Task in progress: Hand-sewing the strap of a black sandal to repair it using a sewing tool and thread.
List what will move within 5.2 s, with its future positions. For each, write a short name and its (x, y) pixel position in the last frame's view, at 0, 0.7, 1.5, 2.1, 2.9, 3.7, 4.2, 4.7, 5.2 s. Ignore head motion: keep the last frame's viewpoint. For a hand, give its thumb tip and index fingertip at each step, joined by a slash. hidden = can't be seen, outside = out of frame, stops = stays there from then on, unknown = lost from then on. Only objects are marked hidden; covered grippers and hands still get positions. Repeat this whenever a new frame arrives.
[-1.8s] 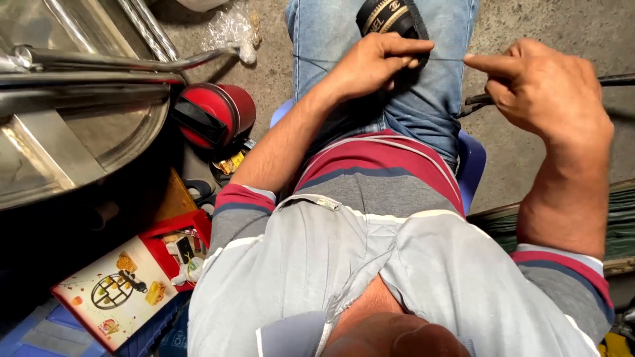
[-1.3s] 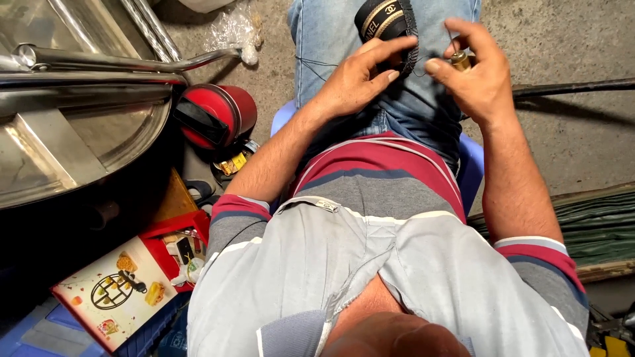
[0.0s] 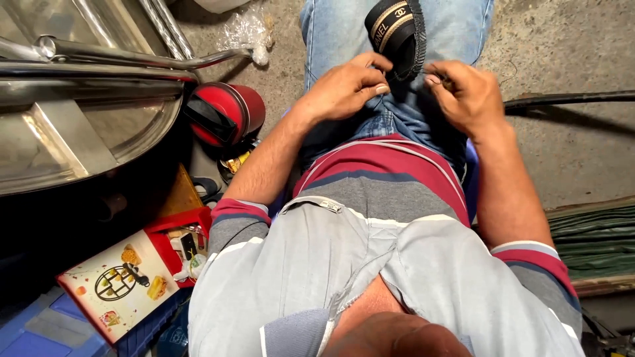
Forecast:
brass-handled sewing awl: (444, 78) (455, 77) (446, 77) (444, 77) (443, 84) (472, 80) (445, 82) (447, 75) (538, 57)
black sewing thread: (409, 81) (421, 75) (415, 76) (327, 62) (327, 64) (438, 67) (328, 68) (326, 67) (437, 74)
left hand: (388, 90)/(389, 95) (404, 70)/(414, 62) (411, 84)/(409, 65) (416, 81)/(418, 77) (416, 82)/(423, 78) (408, 77)/(431, 59) (405, 89)/(424, 56) (403, 78)/(408, 49) (389, 85)/(397, 79)
right hand: (432, 79)/(433, 60) (435, 78)/(433, 76) (447, 82)/(426, 68) (441, 82)/(429, 69) (433, 85)/(423, 75) (464, 94)/(454, 71) (434, 78)/(437, 86) (428, 71)/(431, 68) (564, 49)/(556, 22)

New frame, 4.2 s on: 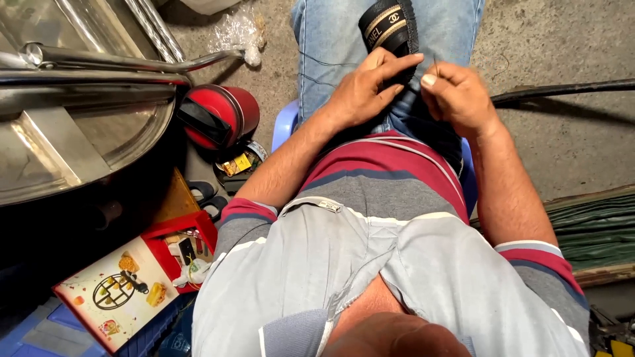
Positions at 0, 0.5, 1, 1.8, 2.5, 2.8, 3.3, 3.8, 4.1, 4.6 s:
black sandal with gold-striped strap: (390, 34) (389, 33) (392, 37) (391, 34) (388, 37) (391, 38) (391, 44) stops
brass-handled sewing awl: (439, 79) (440, 72) (530, 52) (447, 78) (444, 76) (437, 77) (432, 82) (423, 90) (426, 88) (430, 86)
black sewing thread: (321, 67) (319, 67) (430, 71) (409, 75) (345, 73) (319, 75) (320, 77) (319, 74) (310, 81) (314, 83)
left hand: (399, 87)/(416, 54) (397, 77)/(401, 47) (383, 84)/(390, 77) (391, 78)/(402, 70) (266, 29)/(244, 8) (401, 88)/(400, 72) (407, 87)/(409, 79) (396, 93)/(396, 90) (388, 97)/(393, 97) (395, 86)/(413, 71)
right hand: (428, 76)/(430, 84) (421, 69)/(424, 66) (554, 43)/(546, 16) (426, 81)/(420, 79) (439, 86)/(423, 72) (442, 82)/(419, 71) (431, 86)/(419, 73) (418, 92)/(408, 82) (421, 94)/(410, 81) (428, 97)/(415, 77)

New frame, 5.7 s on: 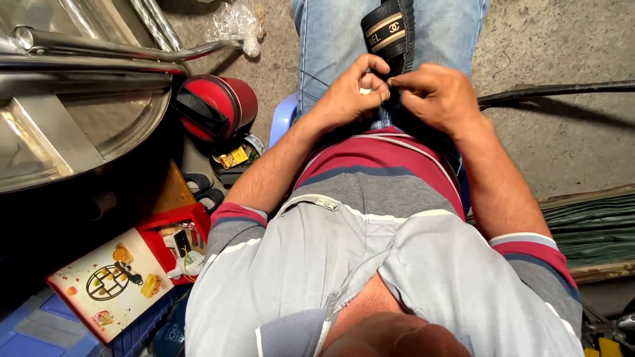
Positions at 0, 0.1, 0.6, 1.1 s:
brass-handled sewing awl: (417, 90) (418, 90) (427, 87) (435, 85)
black sewing thread: (315, 78) (315, 79) (428, 80) (397, 68)
left hand: (386, 94)/(386, 73) (389, 82)/(386, 69) (383, 88)/(388, 86) (386, 79)/(394, 77)
right hand: (405, 89)/(394, 80) (399, 85)/(399, 78) (564, 41)/(561, 33) (420, 83)/(414, 79)

